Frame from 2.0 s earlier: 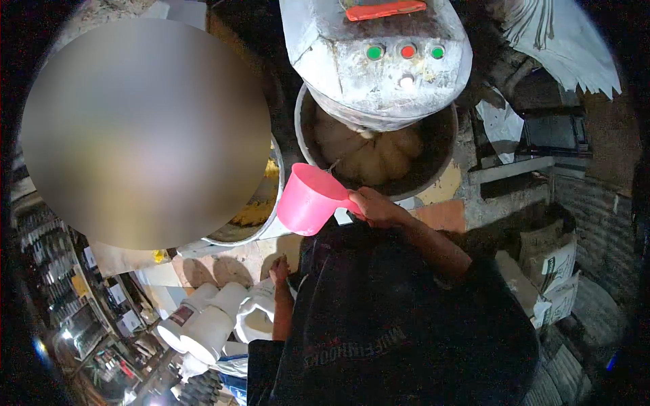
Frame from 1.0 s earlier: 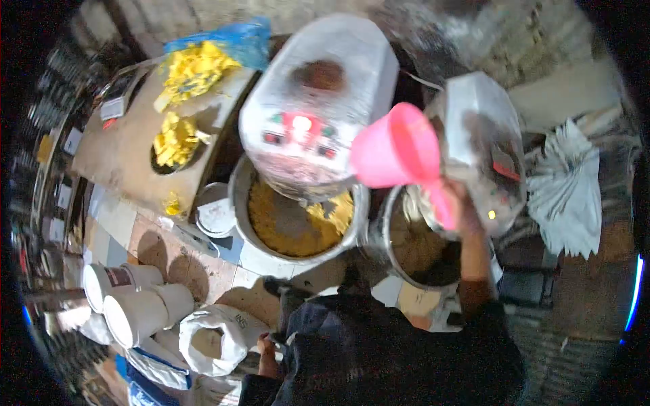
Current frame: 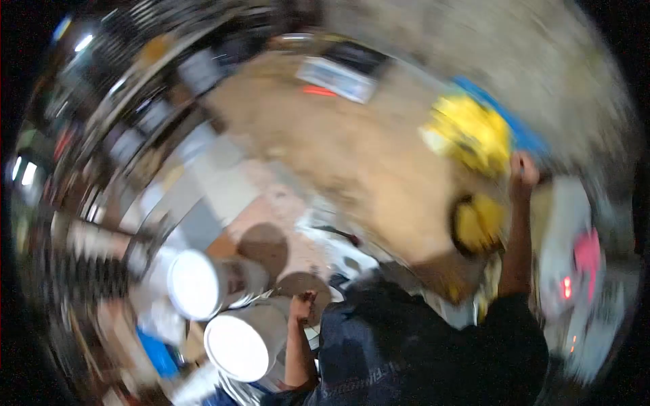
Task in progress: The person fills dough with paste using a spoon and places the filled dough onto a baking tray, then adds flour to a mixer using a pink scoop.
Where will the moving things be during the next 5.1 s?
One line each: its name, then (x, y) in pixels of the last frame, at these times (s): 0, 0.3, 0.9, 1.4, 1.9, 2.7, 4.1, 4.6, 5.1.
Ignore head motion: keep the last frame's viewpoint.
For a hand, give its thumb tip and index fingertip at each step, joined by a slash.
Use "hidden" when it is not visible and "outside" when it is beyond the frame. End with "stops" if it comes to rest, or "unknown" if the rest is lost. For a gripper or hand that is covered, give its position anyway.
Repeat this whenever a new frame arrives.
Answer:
metal spoon: hidden hidden (150, 70) (150, 70) (150, 70) hidden (141, 48) (143, 60) (139, 53)
dough ball: hidden hidden hidden (132, 81) (132, 81) (125, 69) (130, 75) (129, 75) (134, 62)
left hand: (309, 295)/(310, 297) (184, 253)/(186, 255) (138, 147)/(138, 149) (133, 134)/(134, 138) (124, 79)/(126, 80) (122, 63)/(121, 65) (124, 69)/(128, 70) (125, 71)/(128, 73) (129, 59)/(132, 60)
right hand: (514, 159)/(512, 162) (219, 117)/(220, 116) (167, 91)/(170, 92) (125, 98)/(127, 97) (131, 74)/(133, 74) (122, 62)/(122, 60) (142, 48)/(143, 48) (145, 56)/(146, 56) (139, 50)/(138, 51)

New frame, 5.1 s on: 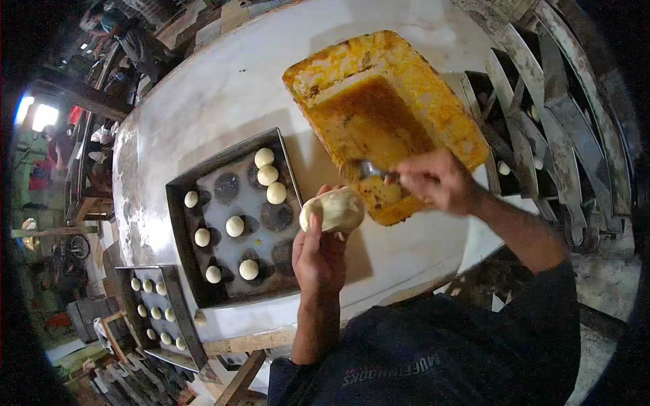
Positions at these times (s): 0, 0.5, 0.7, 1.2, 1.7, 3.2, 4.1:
metal spoon: (378, 172) (373, 241) (391, 252) stops
dough ball: (333, 211) (319, 270) (320, 297) (306, 386) (306, 375) (221, 186) (221, 186)
dough ball: (276, 193) (276, 193) (276, 193) (276, 193) (276, 193) (255, 200) (325, 322)
left hand: (314, 219)/(323, 196) (299, 296)/(309, 272) (324, 329)/(304, 310) outside outside/(302, 405) (210, 264)/(204, 250) (334, 358)/(318, 338)
right hand: (401, 186)/(389, 187) (384, 255)/(380, 242) (328, 345)/(331, 322) outside outside (206, 213)/(203, 183) (343, 377)/(332, 363)

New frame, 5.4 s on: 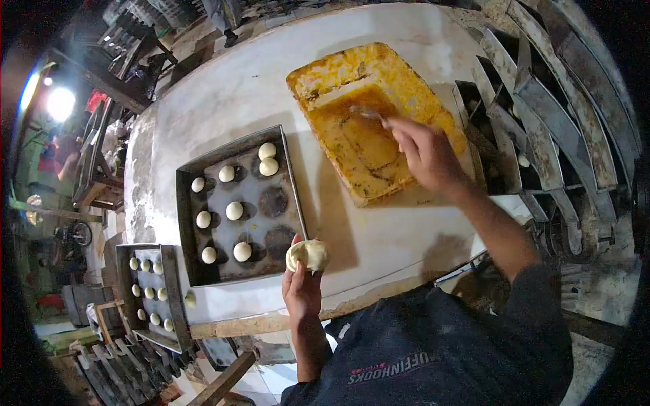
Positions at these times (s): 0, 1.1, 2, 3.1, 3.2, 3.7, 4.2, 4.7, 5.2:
metal spoon: (374, 115) (359, 206) (372, 237) stops
dough ball: (308, 256) (336, 212) (266, 396) (240, 323) (231, 308) (239, 245) (268, 197) stops
dough ball: (268, 166) (268, 166) (268, 166) (268, 166) (268, 166) (268, 166) (268, 166) (294, 219) (298, 344)
left hand: (298, 261)/(299, 238) (314, 214)/(332, 198) outside/(250, 374) (274, 339)/(236, 289) (246, 301)/(239, 288) (245, 279)/(239, 255) (230, 207)/(230, 200) (297, 227)/(271, 206) (307, 361)/(273, 327)
right hand: (396, 141)/(391, 134) (389, 218)/(368, 202) (275, 405)/(270, 401) (256, 323)/(245, 313) (250, 307)/(246, 297) (226, 240)/(229, 235) (241, 223)/(238, 193) (317, 242)/(310, 239) (301, 344)/(296, 331)

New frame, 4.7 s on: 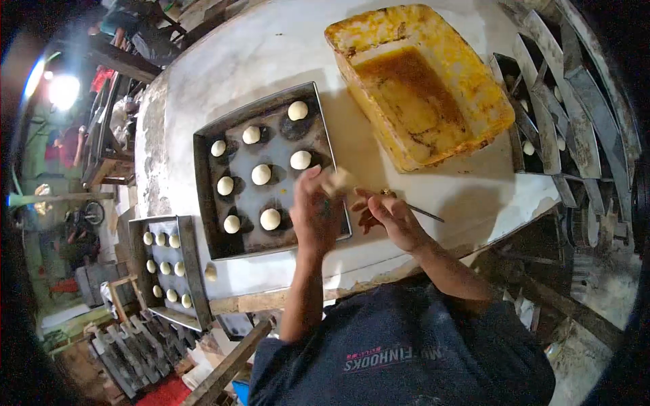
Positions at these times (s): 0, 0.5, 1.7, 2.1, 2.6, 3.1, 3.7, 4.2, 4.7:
metal spoon: (416, 208) (416, 208) (425, 70) (404, 87) (419, 113) (397, 191) (381, 224) stops
dough ball: (338, 183) (354, 334) (361, 235) (352, 203) (379, 129) (356, 225) (317, 389) (326, 396) (313, 347)
left hand: (342, 193)/(313, 168) (366, 349)/(327, 312) (352, 244)/(348, 219) (344, 213)/(339, 189) (359, 138)/(365, 119) (340, 229)/(344, 211) (327, 390)/(296, 359) (361, 372)/(311, 376) (342, 370)/(255, 322)
right hand: (368, 210)/(357, 206) (360, 330)/(355, 316) (445, 89)/(439, 85) (412, 90)/(421, 93) (448, 111)/(442, 125) (428, 209)/(413, 193) (336, 385)/(334, 382) (338, 396)/(332, 393) (353, 344)/(342, 346)

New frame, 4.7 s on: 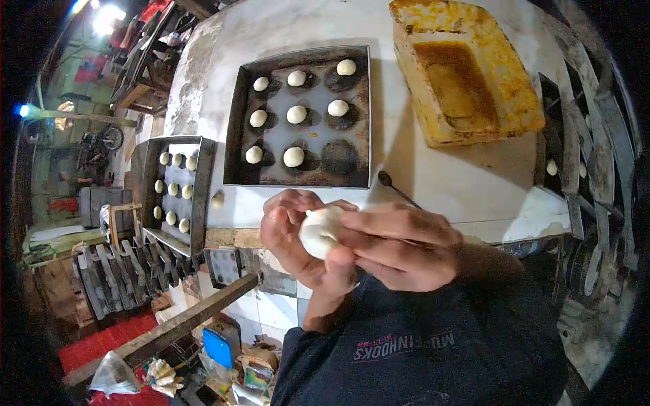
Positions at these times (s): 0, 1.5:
dough ball: (322, 232) (334, 136)
left hand: (346, 268)/(265, 200) (359, 66)/(348, 66)
right hand: (360, 255)/(353, 241) (383, 189)/(386, 171)

